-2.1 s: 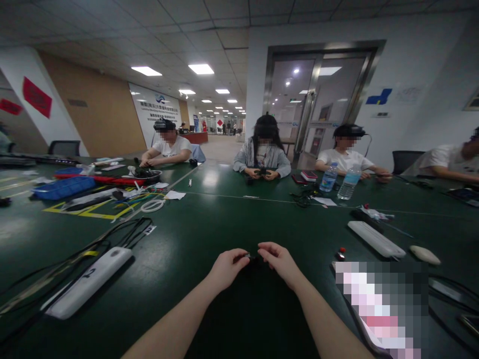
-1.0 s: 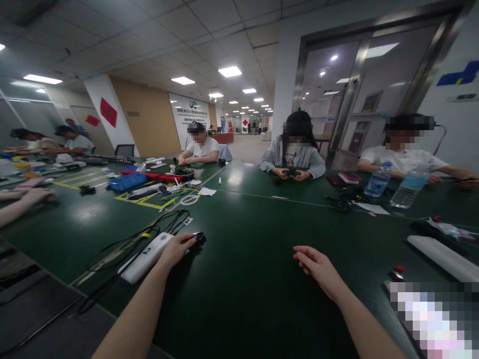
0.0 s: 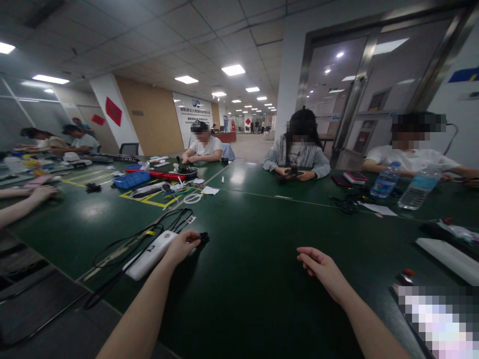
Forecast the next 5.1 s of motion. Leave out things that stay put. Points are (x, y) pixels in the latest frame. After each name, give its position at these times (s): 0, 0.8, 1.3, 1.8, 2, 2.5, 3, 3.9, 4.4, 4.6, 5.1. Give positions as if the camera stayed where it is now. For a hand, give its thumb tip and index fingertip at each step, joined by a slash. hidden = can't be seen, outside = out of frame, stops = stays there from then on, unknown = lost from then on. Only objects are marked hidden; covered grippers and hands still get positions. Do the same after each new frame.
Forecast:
small black plastic device: (204, 237) (203, 236) (203, 236) (201, 236) (200, 237) (201, 236) (199, 235) (289, 260) (289, 268) stops
left hand: (201, 241)/(200, 238) (198, 239)/(199, 235) (199, 242)/(200, 237) (193, 241)/(195, 229) (192, 240)/(196, 232) (191, 239)/(196, 233) (192, 238)/(192, 229) (280, 266)/(287, 252) (281, 271)/(285, 254) stops
right hand: (303, 255)/(297, 251) (303, 255)/(297, 251) (303, 255)/(297, 251) (303, 255)/(297, 251) (303, 255)/(297, 251) (303, 255)/(297, 251) (303, 255)/(296, 252) (308, 253)/(302, 248) (304, 260)/(298, 252) (302, 271)/(291, 261) (292, 276)/(287, 269)

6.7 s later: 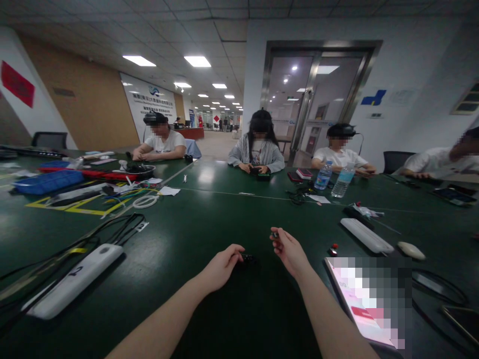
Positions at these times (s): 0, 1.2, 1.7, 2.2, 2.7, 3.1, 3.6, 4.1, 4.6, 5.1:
small black plastic device: (247, 259) (245, 258) (248, 259) (180, 242) (153, 244) (154, 245) (156, 246) (155, 248) (158, 246) (162, 241)
tiny silver metal piece: (275, 235) (245, 250) hidden hidden hidden hidden hidden hidden hidden hidden
left hand: (239, 256)/(244, 252) (242, 255)/(245, 250) (241, 259)/(245, 256) (173, 241)/(175, 238) (145, 243)/(146, 240) (147, 241)/(147, 240) (149, 245)/(150, 243) (149, 246)/(151, 244) (153, 251)/(158, 245) (157, 248)/(162, 242)
right hand: (279, 229)/(273, 229) (249, 253)/(246, 248) (259, 243)/(255, 242) stops

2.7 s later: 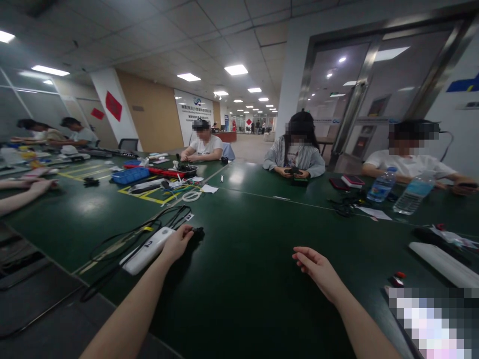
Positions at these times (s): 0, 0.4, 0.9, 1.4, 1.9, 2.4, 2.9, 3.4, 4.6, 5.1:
left hand: (193, 232)/(193, 230) (194, 230)/(194, 230) (195, 234)/(195, 232) (196, 235)/(197, 233) (199, 240)/(202, 235) (202, 238)/(205, 233) (201, 236)/(204, 232) (200, 236)/(204, 231) (201, 236)/(203, 232) (197, 236)/(200, 230)

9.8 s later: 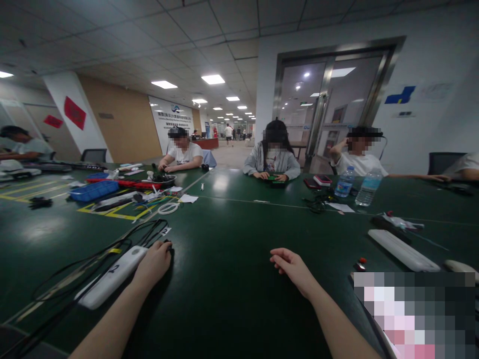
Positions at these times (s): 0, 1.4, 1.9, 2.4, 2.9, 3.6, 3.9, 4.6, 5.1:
small black plastic device: (169, 246) (180, 247) stops
left hand: (168, 250)/(171, 243) (173, 248)/(179, 242) (174, 247)/(177, 242) (176, 249)/(180, 243) stops

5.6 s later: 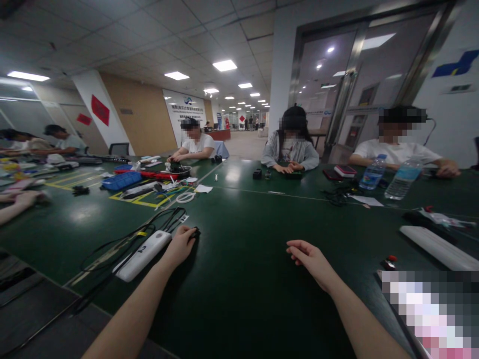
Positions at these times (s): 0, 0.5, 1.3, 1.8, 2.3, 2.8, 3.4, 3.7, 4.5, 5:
small black plastic device: (196, 233) (192, 233) (194, 233) (278, 258) (280, 261) (278, 260) (274, 256) (275, 256) (276, 258) (274, 260)
tiny silver metal piece: hidden hidden hidden hidden hidden hidden (309, 233) (310, 231) (296, 237) (276, 255)
left hand: (193, 239)/(198, 230) (191, 237)/(194, 235) (191, 237)/(192, 222) (269, 262)/(277, 238) (269, 265)/(275, 245) (269, 263)/(275, 243) (267, 261)/(273, 242) (268, 262)/(273, 243) (271, 253)/(274, 246) (275, 258)/(278, 254)
right hand: (292, 248)/(287, 244) (293, 248)/(287, 244) (292, 249)/(286, 245) (298, 248)/(291, 241) (294, 262)/(284, 249) (281, 268)/(278, 260) (311, 235)/(308, 232) (312, 234)/(309, 230) (301, 238)/(296, 234) (279, 258)/(275, 252)

